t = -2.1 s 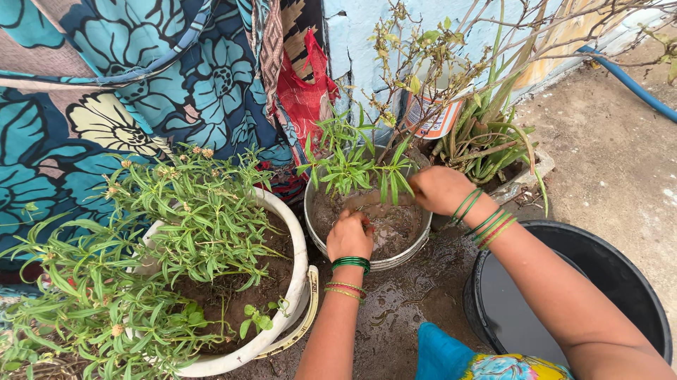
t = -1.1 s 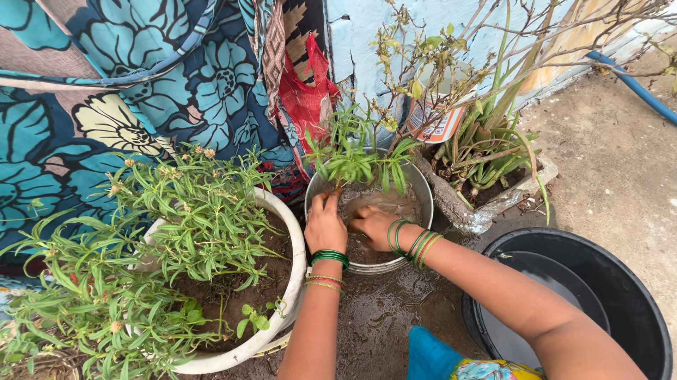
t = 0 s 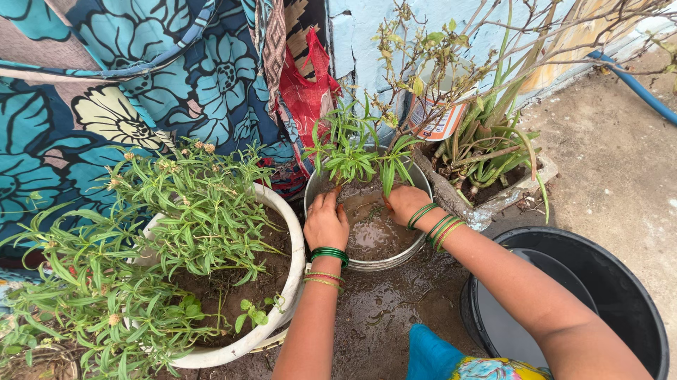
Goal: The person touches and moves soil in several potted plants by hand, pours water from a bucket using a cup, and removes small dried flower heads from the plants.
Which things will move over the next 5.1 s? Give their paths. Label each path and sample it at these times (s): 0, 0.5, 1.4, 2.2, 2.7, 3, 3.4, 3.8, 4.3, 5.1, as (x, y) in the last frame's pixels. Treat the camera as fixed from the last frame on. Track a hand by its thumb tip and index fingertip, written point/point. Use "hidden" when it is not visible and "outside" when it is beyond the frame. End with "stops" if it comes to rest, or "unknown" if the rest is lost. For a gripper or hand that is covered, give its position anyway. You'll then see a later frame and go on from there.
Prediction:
left hand: (339, 210)/(336, 191) (368, 236)/(360, 211) (366, 233)/(360, 227) (356, 240)/(352, 225) (359, 241)/(349, 225) (361, 231)/(355, 220) (355, 230)/(354, 221) (357, 226)/(354, 220) (356, 227)/(353, 219) (350, 221)/(349, 220)
right hand: (393, 221)/(397, 214) (374, 231)/(370, 221) (368, 228)/(365, 217) (377, 222)/(374, 215) (367, 226)/(364, 220) (365, 225)/(362, 222) (368, 219)/(365, 216) (368, 219)/(365, 215) (368, 212)/(370, 213) (401, 212)/(402, 206)

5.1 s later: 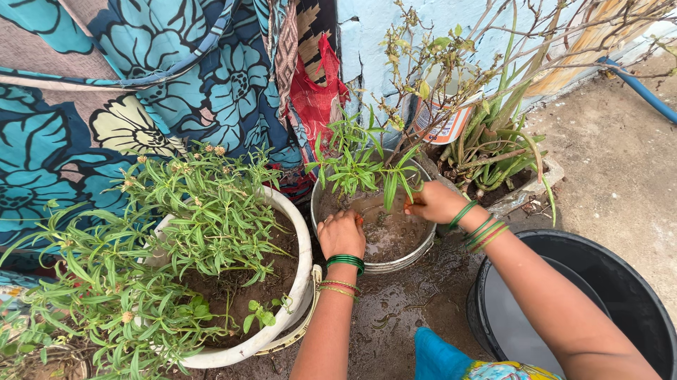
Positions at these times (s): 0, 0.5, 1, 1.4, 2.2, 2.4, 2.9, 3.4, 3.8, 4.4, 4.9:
left hand: (357, 223)/(356, 221) (366, 232)/(357, 226) (364, 233)/(358, 218) (368, 236)/(365, 214) (368, 233)/(366, 230) (369, 233)/(365, 231) (378, 243)/(360, 220) (376, 245)/(363, 229) (376, 244)/(362, 230) (373, 244)/(361, 231) (360, 236)/(361, 222)
right hand: (408, 214)/(409, 208) (414, 225)/(417, 218) (390, 224)/(392, 221) (387, 229)/(387, 224) (388, 212)/(391, 208) (400, 213)/(399, 211) (453, 237)/(448, 221) (469, 213)/(466, 207) (458, 235)/(465, 212) (397, 222)/(396, 217) (376, 230)/(378, 221)

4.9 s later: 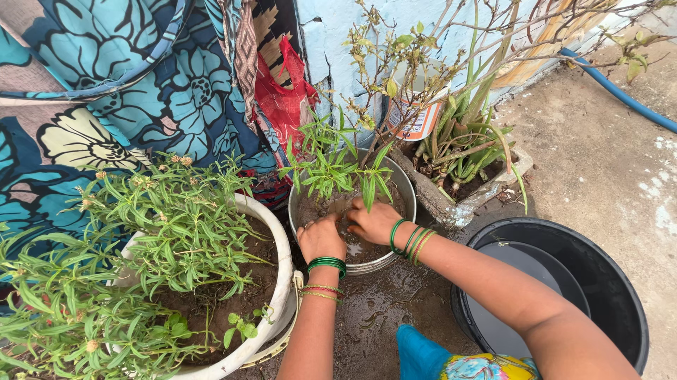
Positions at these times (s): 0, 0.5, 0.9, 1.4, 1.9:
right hand: (352, 229)/(353, 220) (356, 228)/(354, 220) (352, 219)/(352, 214) (345, 227)/(348, 222) (420, 247)/(400, 237)

